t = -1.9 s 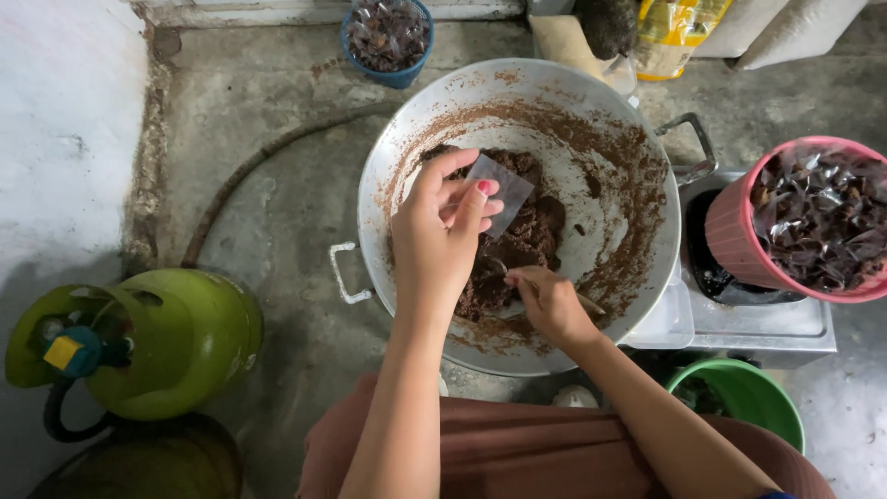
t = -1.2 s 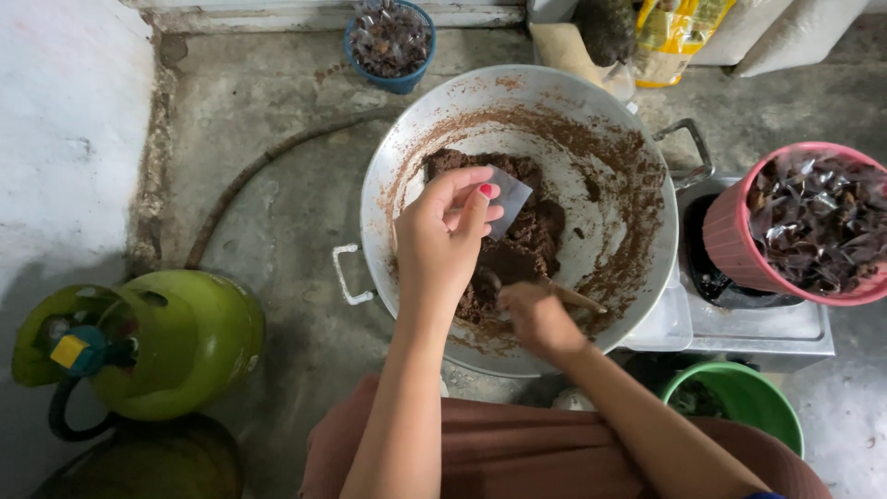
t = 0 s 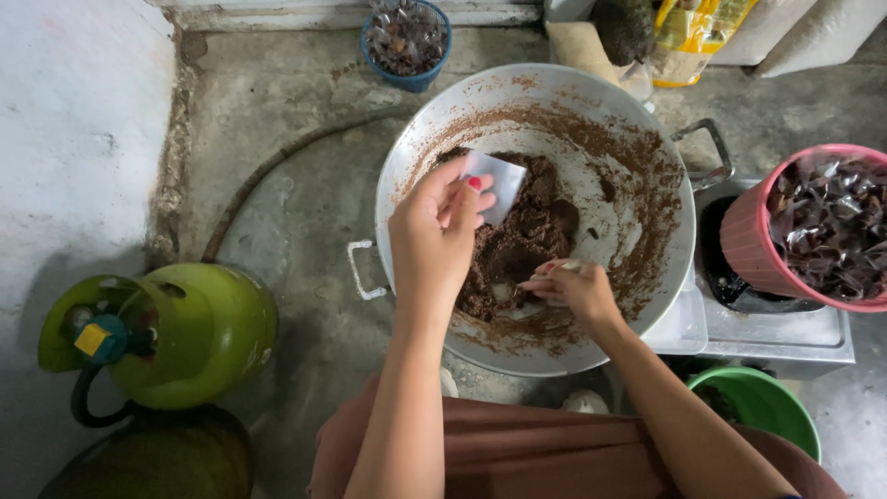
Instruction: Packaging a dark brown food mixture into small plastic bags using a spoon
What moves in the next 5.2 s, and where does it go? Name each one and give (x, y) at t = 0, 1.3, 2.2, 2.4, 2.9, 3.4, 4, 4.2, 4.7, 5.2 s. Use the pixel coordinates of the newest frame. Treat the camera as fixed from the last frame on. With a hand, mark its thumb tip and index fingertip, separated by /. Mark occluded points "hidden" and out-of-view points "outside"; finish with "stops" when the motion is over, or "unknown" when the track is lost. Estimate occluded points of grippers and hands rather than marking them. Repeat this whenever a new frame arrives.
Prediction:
small clear plastic wrapper: (495, 186) (507, 191) (511, 196) (510, 192) (514, 195) (511, 191) (518, 196) (516, 192) (520, 181) (509, 179)
metal spoon: (524, 288) (545, 248) (553, 250) (545, 250) (561, 252) (581, 255) (650, 289) (606, 278) (528, 284) (531, 278)
left hand: (475, 187)/(476, 168) (489, 200)/(507, 187) (488, 194)/(506, 188) (492, 196)/(508, 183) (494, 199)/(515, 186) (487, 189)/(510, 173) (491, 200)/(504, 178) (487, 195)/(506, 177) (486, 182)/(505, 165) (482, 178)/(500, 163)
right hand: (552, 269)/(535, 273) (578, 306)/(553, 282) (585, 315)/(555, 293) (564, 314)/(544, 286) (590, 320)/(566, 294) (634, 318)/(584, 302) (699, 299)/(657, 294) (620, 274)/(599, 276) (531, 287)/(524, 278) (553, 270)/(535, 272)

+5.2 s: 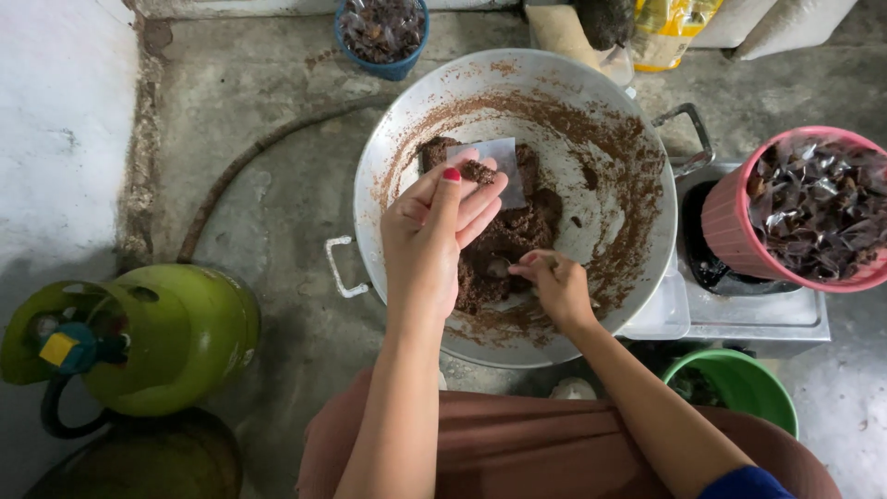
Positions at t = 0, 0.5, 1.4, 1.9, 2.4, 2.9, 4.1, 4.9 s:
small clear plastic wrapper: (486, 171) (489, 170) (461, 169) (491, 174) (511, 188) (512, 184) (511, 184) (537, 209)
metal spoon: (516, 269) (498, 278) (532, 246) (636, 219) (603, 237) (603, 239) (653, 211) (543, 274)
left hand: (458, 170)/(478, 154) (463, 172)/(480, 156) (439, 173)/(453, 156) (475, 184)/(481, 164) (483, 188)/(509, 173) (494, 191)/(519, 180) (484, 185)/(498, 166) (519, 227)/(531, 194)
right hand: (537, 260)/(520, 263) (504, 279)/(495, 275) (566, 226)/(545, 232) (727, 223)/(699, 227) (663, 266)/(618, 265) (665, 267)/(625, 256) (696, 220)/(674, 208) (565, 277)/(580, 289)

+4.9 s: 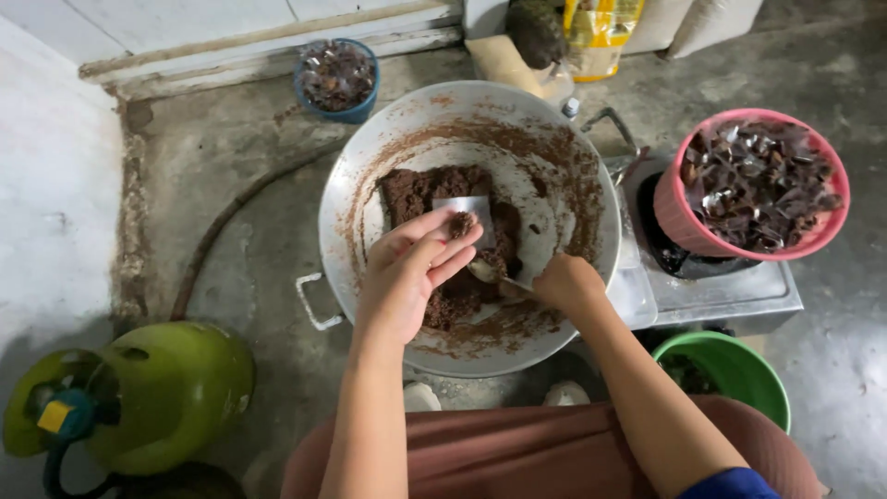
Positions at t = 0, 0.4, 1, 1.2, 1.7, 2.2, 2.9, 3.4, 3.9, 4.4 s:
small clear plastic wrapper: (464, 222) (475, 234) (491, 239) (491, 240) (491, 231) (489, 229) (487, 230) (481, 231) (475, 240) (471, 240)
metal spoon: (516, 283) (507, 308) stops
left hand: (448, 240)/(460, 209) (453, 248)/(470, 218) (471, 253)/(494, 223) (471, 255)/(496, 225) (490, 247)/(499, 214) (490, 237)/(495, 216) (492, 241)/(500, 221) (473, 235)/(488, 218) (471, 234)/(480, 209) (469, 255)/(468, 228)
right hand: (534, 282)/(551, 292) (504, 249)/(510, 231) (514, 239)/(513, 240) (511, 241)/(512, 239) (506, 224)/(510, 227) (500, 227)/(504, 230) (500, 227)/(502, 227) (525, 220)/(525, 197) (485, 251)/(474, 228) (503, 244)/(496, 237)

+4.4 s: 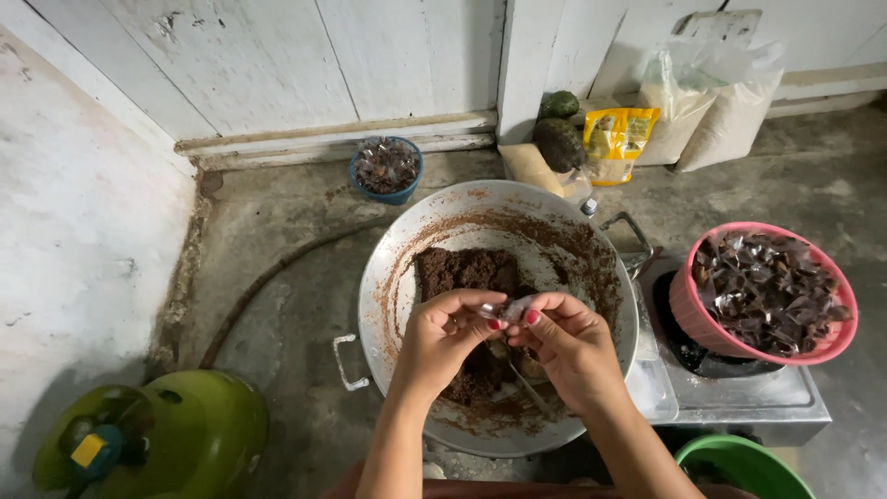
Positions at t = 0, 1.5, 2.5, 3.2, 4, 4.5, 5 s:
small clear plastic wrapper: (504, 312) (519, 351) (519, 354) (522, 337) (519, 320) (523, 320) (530, 320)
left hand: (503, 325)/(503, 301) (511, 357)/(512, 344) (513, 360)/(506, 349) (512, 335)/(504, 336) (507, 332)/(507, 314) (510, 325)/(518, 313) (510, 321)/(512, 306)
right hand: (533, 319)/(527, 312) (538, 340)/(530, 340) (535, 344)/(528, 351) (549, 333)/(539, 338) (520, 363)/(527, 315) (538, 335)/(532, 313) (547, 340)/(547, 333)

